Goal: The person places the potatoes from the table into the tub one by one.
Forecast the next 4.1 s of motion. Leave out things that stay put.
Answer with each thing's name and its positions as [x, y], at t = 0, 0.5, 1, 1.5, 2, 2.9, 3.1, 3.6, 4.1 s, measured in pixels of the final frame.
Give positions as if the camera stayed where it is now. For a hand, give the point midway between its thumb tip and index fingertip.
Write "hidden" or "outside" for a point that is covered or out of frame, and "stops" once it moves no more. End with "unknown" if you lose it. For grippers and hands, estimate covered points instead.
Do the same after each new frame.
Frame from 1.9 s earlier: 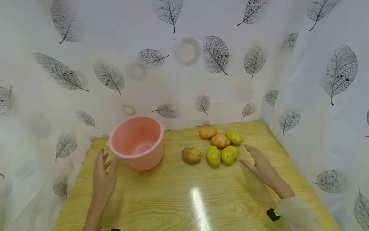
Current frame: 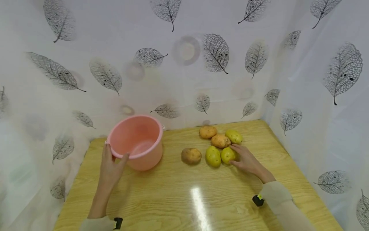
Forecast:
yellow-green potato: [229, 155] [228, 156] [228, 156] [228, 156] [229, 156] [236, 136] [237, 134] [230, 130] [211, 127]
right hand: [230, 154] [230, 154] [229, 155] [227, 155] [229, 155] [237, 135] [238, 133] [229, 130] [211, 127]

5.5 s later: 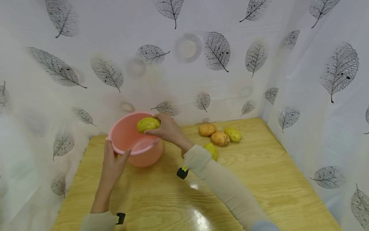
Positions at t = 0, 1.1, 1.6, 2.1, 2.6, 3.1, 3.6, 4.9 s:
yellow-green potato: [148, 125] [136, 136] [140, 141] [144, 147] stops
right hand: [148, 126] [136, 138] [139, 140] [138, 137] [155, 125] [188, 118] [218, 116] [239, 129]

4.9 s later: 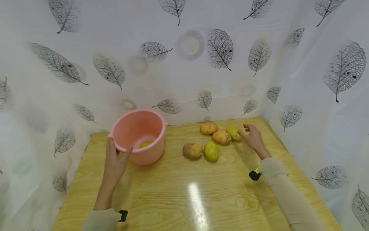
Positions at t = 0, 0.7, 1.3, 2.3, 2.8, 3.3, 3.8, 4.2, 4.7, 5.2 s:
yellow-green potato: [234, 133] [234, 133] [234, 132] [234, 131] [237, 130] [241, 124] [246, 113] [251, 106] [251, 107] [244, 107]
right hand: [241, 128] [238, 132] [236, 133] [236, 132] [237, 131] [242, 124] [246, 113] [252, 107] [252, 107] [244, 107]

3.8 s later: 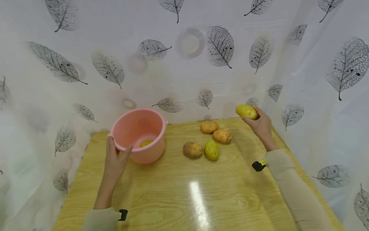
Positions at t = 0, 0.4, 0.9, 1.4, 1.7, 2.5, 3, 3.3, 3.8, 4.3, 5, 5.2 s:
yellow-green potato: [247, 112] [251, 105] [251, 105] [244, 106] [235, 106] [203, 109] [187, 110] [179, 111] [164, 114] [149, 118] [134, 127] [132, 128]
right hand: [247, 112] [253, 105] [253, 105] [244, 105] [236, 106] [203, 109] [186, 110] [177, 111] [162, 115] [148, 119] [134, 129] [132, 130]

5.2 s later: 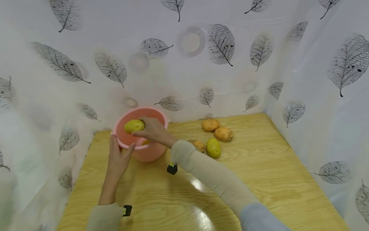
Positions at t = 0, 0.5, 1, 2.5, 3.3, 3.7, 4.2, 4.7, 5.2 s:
yellow-green potato: [135, 126] [140, 143] stops
right hand: [134, 128] [135, 132] [135, 131] [196, 114] [225, 113] [227, 120] [228, 128] [227, 132] [227, 133]

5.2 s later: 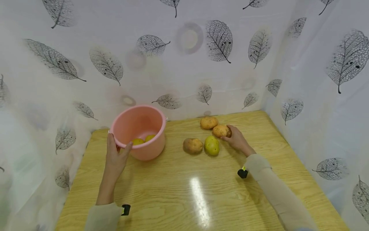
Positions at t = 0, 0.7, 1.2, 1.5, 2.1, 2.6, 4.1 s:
orange-brown potato: [222, 131] [222, 131] [224, 130] [227, 127] [234, 115] [238, 111] [208, 109]
right hand: [225, 131] [224, 132] [226, 130] [229, 127] [236, 115] [241, 111] [210, 109]

